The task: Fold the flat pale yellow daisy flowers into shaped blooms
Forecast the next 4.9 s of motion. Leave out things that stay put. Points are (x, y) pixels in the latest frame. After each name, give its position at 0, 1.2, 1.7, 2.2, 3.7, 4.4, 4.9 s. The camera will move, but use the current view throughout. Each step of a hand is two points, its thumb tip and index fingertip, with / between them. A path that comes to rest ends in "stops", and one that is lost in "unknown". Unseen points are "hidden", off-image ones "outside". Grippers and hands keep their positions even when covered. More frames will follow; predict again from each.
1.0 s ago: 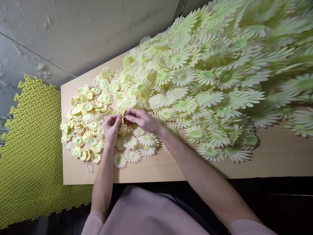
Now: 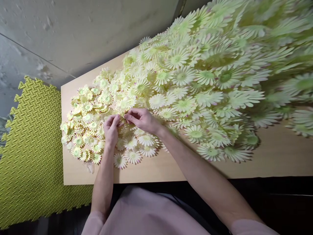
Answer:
left hand: (119, 116)/(120, 119) (125, 119)/(122, 117) (125, 119)/(123, 118) (123, 117)/(122, 118) (117, 116)/(117, 119) (123, 118)/(123, 116) (123, 117)/(123, 116)
right hand: (123, 117)/(128, 122) (124, 118)/(128, 123) (124, 118)/(129, 124) (124, 116)/(127, 122) (122, 125)/(122, 116) (126, 120)/(123, 119) (126, 121)/(125, 117)

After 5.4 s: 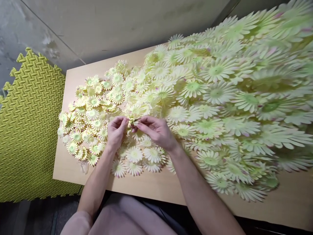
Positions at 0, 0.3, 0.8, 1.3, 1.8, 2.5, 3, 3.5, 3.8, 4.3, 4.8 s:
stack of pale yellow daisy layers: (131, 122) (126, 120) (134, 124) (126, 117) (135, 123) (136, 123) (136, 123) (130, 120) (134, 122) (131, 120) (132, 123)
flat pale yellow daisy: hidden (173, 98) (162, 86) (162, 86) hidden hidden hidden hidden hidden hidden hidden
left hand: (128, 120)/(128, 120) (122, 118)/(122, 119) (131, 121)/(132, 123) (120, 116)/(122, 122) (132, 122)/(132, 125) (132, 121)/(132, 124) (133, 120)/(133, 124) (126, 118)/(126, 122) (130, 120)/(131, 123) (127, 118)/(126, 123) (129, 119)/(130, 123)
right hand: (136, 126)/(135, 127) (182, 105)/(170, 112) (134, 131)/(137, 127) (168, 111)/(164, 115) (132, 135)/(137, 128) (139, 126)/(139, 128) (138, 128)/(139, 128) (166, 112)/(160, 124) (136, 128)/(137, 125) (161, 118)/(157, 123) (132, 133)/(136, 128)

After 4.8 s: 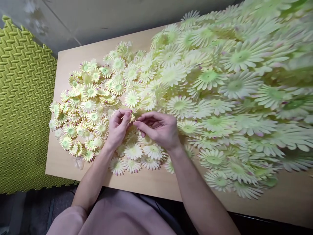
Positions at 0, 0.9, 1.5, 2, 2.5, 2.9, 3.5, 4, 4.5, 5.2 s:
stack of pale yellow daisy layers: (133, 117) (131, 113) (135, 117) (136, 116) (136, 117) (137, 117) (138, 117) (140, 117) (128, 112) (138, 115)
left hand: (130, 113)/(131, 117) (126, 110)/(125, 116) (131, 113)/(132, 117) (132, 114)/(133, 118) (133, 114)/(134, 117) (135, 115)/(135, 117) (136, 116)/(137, 117) (138, 118)/(139, 114) (125, 112)/(125, 112) (134, 115)/(133, 114)
right hand: (132, 129)/(138, 123) (176, 103)/(169, 109) (134, 126)/(137, 121) (139, 122)/(139, 121) (137, 125)/(137, 123) (136, 126)/(138, 123) (138, 122)/(140, 121) (141, 119)/(140, 119) (189, 98)/(174, 108) (143, 117)/(142, 120)

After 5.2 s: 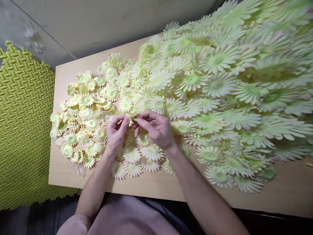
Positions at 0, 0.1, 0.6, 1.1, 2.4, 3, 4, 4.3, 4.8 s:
right hand: (137, 121)/(137, 124) (138, 121)/(138, 124) (147, 117)/(145, 124) (134, 124)/(135, 125) (132, 127)/(135, 123) (132, 127)/(134, 123) (135, 124)/(132, 126) stops

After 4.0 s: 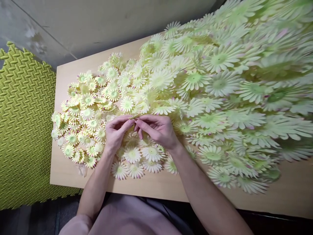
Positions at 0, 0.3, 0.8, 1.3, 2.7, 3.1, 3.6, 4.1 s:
left hand: (133, 122)/(131, 119) (132, 122)/(130, 119) (132, 122)/(131, 120) (132, 120)/(133, 121) (112, 116)/(105, 110) (110, 116)/(104, 111) (110, 117)/(107, 112) (111, 116)/(108, 112)
right hand: (136, 124)/(133, 126) (136, 124)/(132, 126) (136, 124)/(132, 124) (136, 124)/(133, 126) (138, 114)/(136, 98) (142, 89)/(137, 65) (114, 100)/(107, 99) (106, 115)/(106, 114)

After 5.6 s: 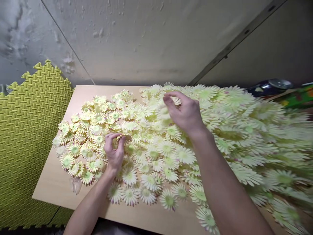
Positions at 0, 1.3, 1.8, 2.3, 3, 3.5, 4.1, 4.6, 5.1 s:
small stack of yellow daisy layers: (120, 138) (129, 135) (122, 142) (136, 142) (137, 143) (138, 143) (133, 143) (132, 145) hidden
left hand: (123, 137)/(121, 135) (126, 136)/(125, 132) (123, 137)/(123, 146) (136, 142)/(137, 143) (137, 143)/(137, 146) (140, 145)/(136, 143) (133, 141)/(130, 144) (122, 135)/(131, 139) (119, 134)/(133, 136)
right hand: (162, 99)/(162, 96) (138, 130)/(135, 125) (136, 125)/(136, 123) (138, 147)/(140, 142) (137, 152)/(139, 141) (139, 149)/(141, 142) (160, 138)/(165, 137) (153, 140)/(164, 130) (144, 146)/(143, 141)

